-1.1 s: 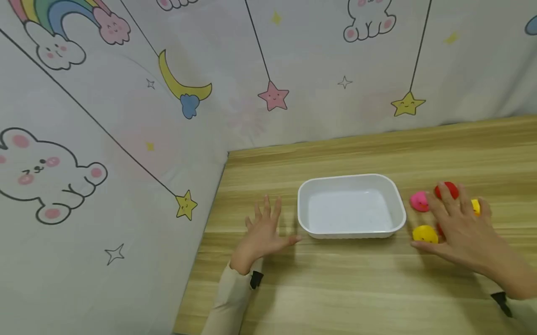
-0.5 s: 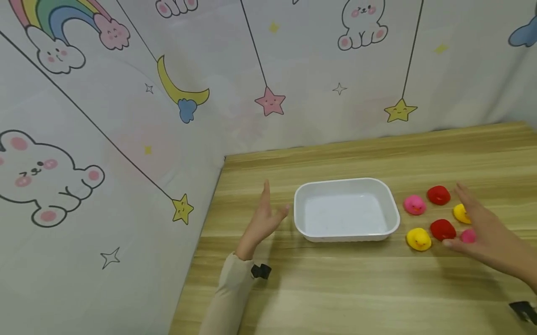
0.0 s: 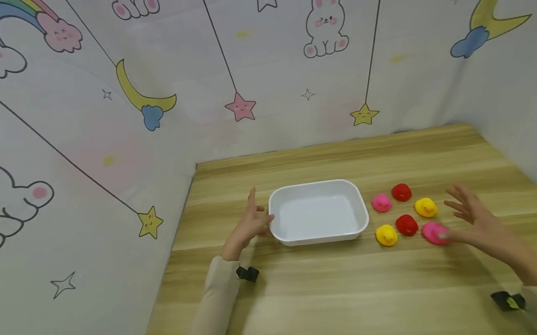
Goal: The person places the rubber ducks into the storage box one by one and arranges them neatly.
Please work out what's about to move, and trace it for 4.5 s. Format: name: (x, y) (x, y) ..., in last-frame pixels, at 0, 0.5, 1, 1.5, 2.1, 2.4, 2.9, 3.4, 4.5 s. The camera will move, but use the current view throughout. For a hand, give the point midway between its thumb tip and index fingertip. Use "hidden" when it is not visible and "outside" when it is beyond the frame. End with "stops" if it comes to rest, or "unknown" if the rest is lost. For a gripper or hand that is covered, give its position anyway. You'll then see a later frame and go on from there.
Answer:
pink rubber duck: (435, 234) (435, 234) (438, 231) (433, 225) (417, 203) (401, 195) (370, 186) (334, 184) (281, 189)
left hand: (259, 201) (268, 210) stops
right hand: (436, 206) (430, 230) (425, 233) (422, 224) (407, 202) (391, 195) (361, 186) (327, 185) (275, 192)

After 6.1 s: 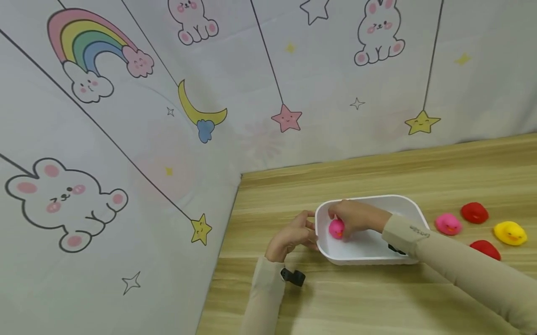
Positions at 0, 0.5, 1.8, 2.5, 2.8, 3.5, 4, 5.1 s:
red rubber duck: (474, 213) (474, 213) (474, 213) (474, 213) (474, 213) (478, 212) (474, 210) (444, 191)
right hand: (331, 229) (337, 221) (426, 192) (474, 201) (473, 205) (464, 212) (462, 211) (432, 192)

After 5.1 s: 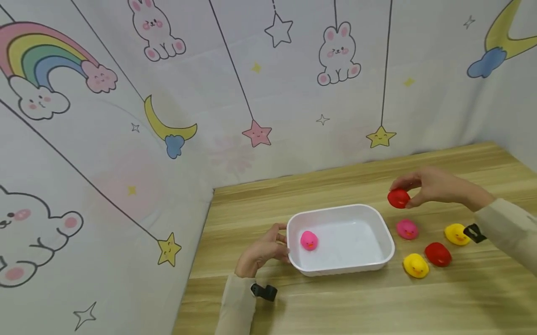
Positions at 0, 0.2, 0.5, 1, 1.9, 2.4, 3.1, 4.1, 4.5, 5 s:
red rubber duck: (399, 197) (388, 198) (370, 198) (341, 209) (331, 226) (332, 231) (332, 237) stops
right hand: (390, 199) (380, 200) (362, 199) (335, 210) (325, 228) (326, 233) (328, 235) (341, 221) (366, 214) (390, 216)

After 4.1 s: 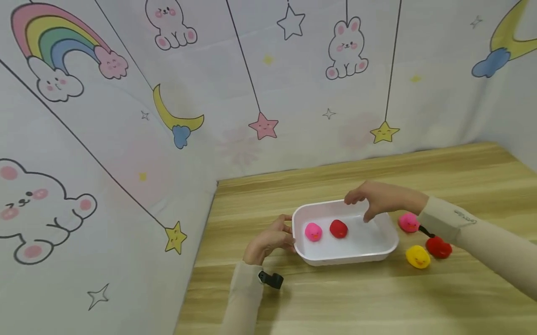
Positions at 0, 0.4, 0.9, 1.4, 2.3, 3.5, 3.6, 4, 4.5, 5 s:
pink rubber duck: (409, 222) (409, 222) (409, 222) (410, 221) (399, 205) (360, 199) (359, 200) (357, 210) (361, 221) (363, 224)
right hand: (347, 213) (371, 206) (394, 209) (398, 222) (390, 204) (353, 202) (353, 203) (350, 212) (356, 222) (355, 223)

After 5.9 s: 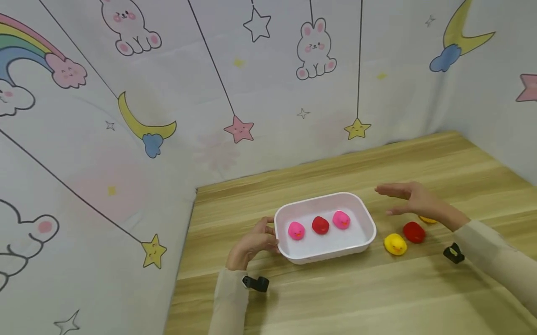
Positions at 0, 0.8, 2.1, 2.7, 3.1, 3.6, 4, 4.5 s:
yellow rubber duck: (428, 219) (428, 219) (405, 197) (381, 186) (360, 184) (336, 188) (314, 197) (297, 214)
right hand: (374, 199) (421, 209) (398, 197) (373, 187) (352, 186) (329, 190) (308, 200) (292, 218)

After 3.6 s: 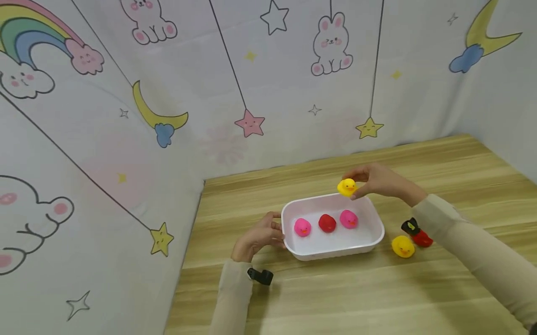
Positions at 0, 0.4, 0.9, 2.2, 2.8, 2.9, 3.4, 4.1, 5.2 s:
yellow rubber duck: (347, 187) (325, 195) (307, 211) (304, 244) stops
right hand: (340, 189) (318, 197) (301, 215) (300, 246) (302, 233) (305, 229) (334, 217) (371, 220) (395, 245)

